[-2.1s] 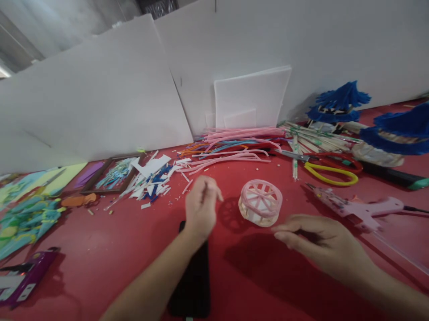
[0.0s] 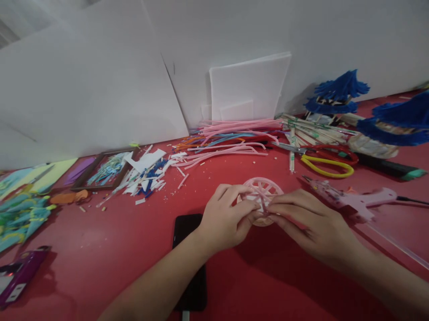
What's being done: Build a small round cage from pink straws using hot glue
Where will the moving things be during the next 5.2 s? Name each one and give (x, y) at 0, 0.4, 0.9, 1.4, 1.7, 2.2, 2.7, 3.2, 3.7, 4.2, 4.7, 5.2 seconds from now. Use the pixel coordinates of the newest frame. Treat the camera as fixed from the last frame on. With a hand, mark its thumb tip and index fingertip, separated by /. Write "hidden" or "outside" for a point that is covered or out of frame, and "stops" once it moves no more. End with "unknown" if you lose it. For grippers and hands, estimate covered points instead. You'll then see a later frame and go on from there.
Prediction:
left hand: (259, 213)/(258, 207) (260, 216)/(258, 213) (261, 217)/(263, 220) (256, 216)/(258, 216) (262, 223)/(256, 217) (257, 219)/(260, 221) (259, 225)/(256, 220) (251, 217)/(257, 216) (251, 217)/(257, 217) (246, 214)/(257, 217) (249, 220)/(255, 219) (257, 220)/(254, 221)
right hand: (276, 214)/(265, 213) (274, 211)/(267, 209) (273, 213)/(268, 219) (273, 214)/(263, 214) (271, 215)/(263, 217) (269, 217)/(265, 220) (267, 217)/(266, 223) (271, 216)/(265, 217) (271, 216)/(266, 219) (270, 215)/(267, 219) (270, 215)/(266, 221) (266, 216)/(262, 223)

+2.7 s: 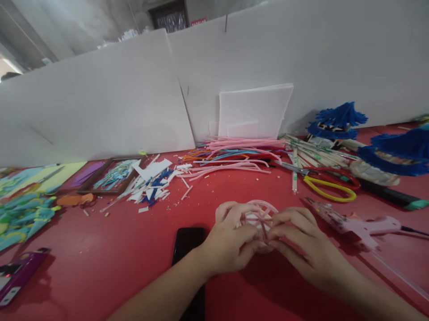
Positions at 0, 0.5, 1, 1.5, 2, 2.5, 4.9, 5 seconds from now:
small round pink straw cage: (260, 224) (260, 223) (261, 223) (261, 223) (259, 224) (259, 221) (208, 181) (208, 181)
bunch of wooden chopsticks: hidden hidden hidden hidden hidden hidden (314, 127) (276, 175)
left hand: (263, 244)/(259, 239) (255, 235)/(261, 234) (255, 234)/(260, 235) (250, 231)/(260, 235) (253, 237)/(258, 238) (260, 238)/(258, 240) (252, 219)/(249, 203) (255, 209)/(244, 186)
right hand: (271, 237)/(270, 242) (274, 236)/(268, 236) (275, 235)/(270, 238) (274, 234)/(271, 239) (274, 234)/(270, 240) (269, 235)/(266, 242) (326, 162)/(331, 183) (301, 203)/(293, 227)

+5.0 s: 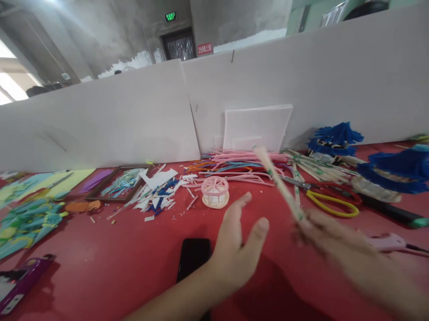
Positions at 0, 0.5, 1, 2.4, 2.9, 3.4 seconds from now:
bunch of wooden chopsticks: (282, 187) (252, 217) (274, 225) (315, 250) (305, 246) (296, 243)
left hand: (262, 219)/(252, 197) (252, 196)/(266, 195) (276, 219)/(279, 240) (297, 255)/(280, 269) (249, 188)/(253, 197) (214, 206)/(213, 201)
right hand: (307, 215)/(301, 239) (259, 249)/(255, 261) (268, 245)/(273, 262) (313, 252)/(289, 245) unknown

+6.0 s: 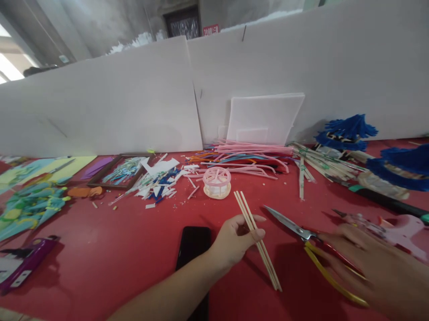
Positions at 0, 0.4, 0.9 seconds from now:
bunch of wooden chopsticks: (257, 239) (254, 231) (255, 219)
left hand: (274, 232)/(264, 224) (263, 222)/(254, 210) (255, 215)/(244, 215)
right hand: (323, 262)/(312, 260) (254, 234)/(267, 253) unknown

